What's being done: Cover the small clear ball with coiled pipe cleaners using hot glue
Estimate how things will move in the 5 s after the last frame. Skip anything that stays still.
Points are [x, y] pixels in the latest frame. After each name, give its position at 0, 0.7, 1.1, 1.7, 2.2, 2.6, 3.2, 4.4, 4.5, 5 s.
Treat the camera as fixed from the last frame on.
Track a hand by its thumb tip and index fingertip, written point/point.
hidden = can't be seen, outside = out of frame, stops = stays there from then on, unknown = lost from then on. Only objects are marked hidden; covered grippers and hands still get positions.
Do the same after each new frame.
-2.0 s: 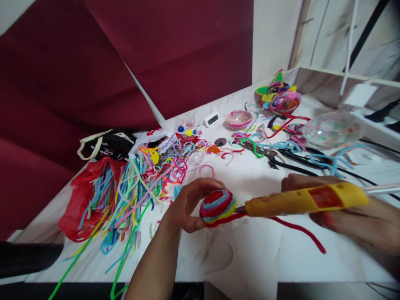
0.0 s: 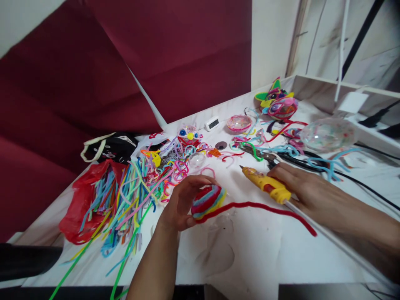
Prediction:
clear ball with colorful pipe cleaner coils: [209, 204] [208, 211] [213, 212] [215, 219] [218, 226] [225, 243] [228, 242] [234, 214] [234, 211] [235, 208]
yellow hot glue gun: [267, 185] [259, 210] [250, 215] stops
red pipe cleaner: [259, 206] [257, 209] [267, 199] [255, 192] [250, 195] [251, 203] [244, 207] [247, 194] [248, 192] [250, 189]
left hand: [197, 226]/[209, 184] [201, 241]/[208, 190] [208, 238]/[210, 193] [207, 250]/[212, 197] [209, 256]/[214, 200] [211, 280]/[220, 207] [205, 282]/[221, 199] [211, 225]/[215, 189] [211, 222]/[216, 188] [211, 219]/[218, 187]
right hand: [275, 194]/[267, 187] [260, 228]/[251, 209] [256, 208]/[252, 195] [236, 199]/[242, 199] [236, 205]/[242, 205] [246, 223]/[238, 211] [251, 232]/[239, 216] [252, 214]/[244, 197] [252, 214]/[246, 197] [253, 213]/[253, 191]

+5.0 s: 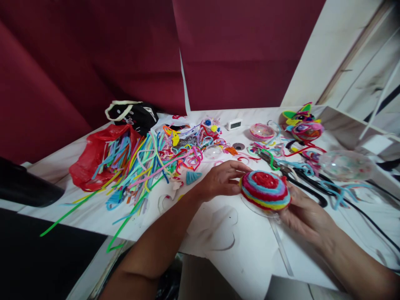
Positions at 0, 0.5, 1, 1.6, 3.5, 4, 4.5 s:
clear ball with colorful pipe cleaner coils: [265, 192] [263, 179] [259, 176] [255, 177] [233, 163] [236, 169] [240, 172]
yellow hot glue gun: [279, 200] [279, 200] [279, 200] [279, 200] [283, 181] [343, 185] [315, 207]
red pipe cleaner: [284, 179] [292, 176] [289, 176] [287, 180] [250, 155] [259, 172] [261, 181]
left hand: [241, 194]/[249, 172] [238, 165]/[237, 160] [265, 193]/[252, 166] [261, 193]/[250, 166] [236, 170]/[233, 158] [240, 182]/[237, 159] [242, 187]/[242, 161]
right hand: [286, 197]/[283, 183] [284, 185]/[283, 173] [276, 185]/[286, 174] [270, 189]/[279, 178] [290, 195]/[285, 177] [321, 193]/[316, 178] [301, 213]/[294, 199]

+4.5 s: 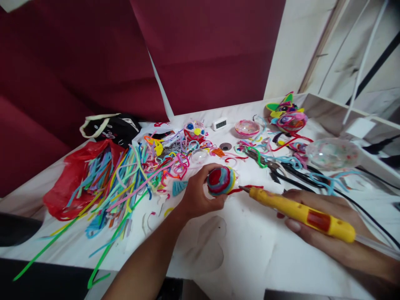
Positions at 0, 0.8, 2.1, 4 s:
yellow hot glue gun: [300, 214] [294, 215] [294, 209] [293, 203]
red pipe cleaner: [244, 188] [246, 191] [240, 194] [250, 199]
left hand: [225, 197]/[222, 169] [226, 198]/[225, 171] [226, 200]/[226, 171] [225, 205]/[227, 171]
right hand: [287, 222]/[278, 207] [280, 224]/[278, 214] [281, 217]/[281, 212] [283, 212]/[284, 211]

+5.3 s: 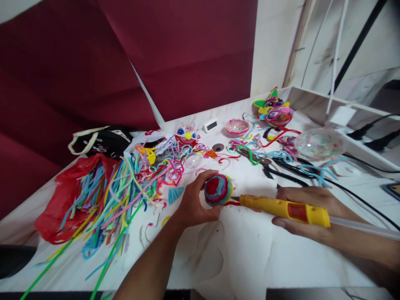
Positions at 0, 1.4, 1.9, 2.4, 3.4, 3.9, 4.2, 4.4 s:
clear ball with colorful pipe cleaner coils: [218, 190] [214, 192] [208, 187] [209, 188] [218, 201] [217, 207] [217, 204] [216, 201]
yellow hot glue gun: [283, 209] [278, 190] [249, 215] [250, 218] stops
red pipe cleaner: [234, 203] [237, 205] [231, 190] [230, 192] [233, 207] [228, 220] [226, 214] [225, 211]
left hand: [220, 206]/[217, 174] [217, 214]/[213, 174] [213, 206]/[205, 169] [215, 208]/[207, 171] [217, 224]/[215, 177] [215, 233]/[216, 179] [211, 229]/[212, 173] [208, 224]/[210, 172]
right hand: [273, 220]/[280, 217] [269, 197]/[274, 189] [262, 215]/[250, 198] [238, 193]/[241, 197] [233, 203]/[241, 194] [233, 207]/[229, 189] [232, 203]/[228, 191] [232, 201]/[228, 189]

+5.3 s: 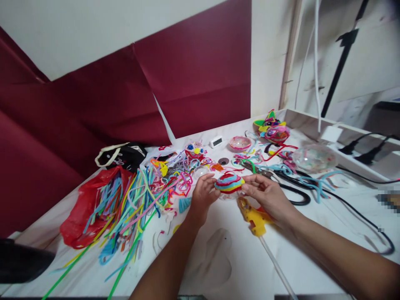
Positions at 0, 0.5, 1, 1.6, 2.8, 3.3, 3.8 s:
clear ball with colorful pipe cleaner coils: [229, 183] [230, 183] [229, 186] [227, 188] [226, 191] stops
left hand: [221, 190]/[213, 176] [221, 188]/[221, 181] [231, 194]/[222, 183] [231, 196]/[220, 182] [231, 198]/[219, 181] [232, 200]/[219, 180] [233, 204]/[221, 180]
right hand: [240, 188]/[243, 183] [239, 187]/[244, 184] [236, 194]/[243, 186] [234, 200]/[237, 185] [239, 200]/[238, 201] [240, 199]/[242, 205] [241, 199]/[244, 205]

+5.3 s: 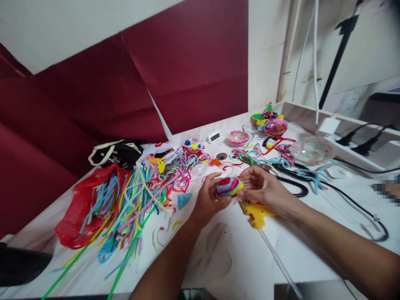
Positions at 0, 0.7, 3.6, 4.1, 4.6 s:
clear ball with colorful pipe cleaner coils: [229, 187] [228, 189] [218, 182] stops
yellow hot glue gun: [256, 213] [256, 213] [267, 190] [269, 190] [271, 189]
left hand: [235, 199]/[222, 176] [234, 200]/[222, 177] [224, 193]/[212, 171] [225, 194]/[213, 172] [226, 196]/[213, 172]
right hand: [237, 198]/[243, 178] [236, 197]/[241, 181] [269, 201]/[260, 200] [272, 205]/[265, 206] [276, 207]/[269, 207]

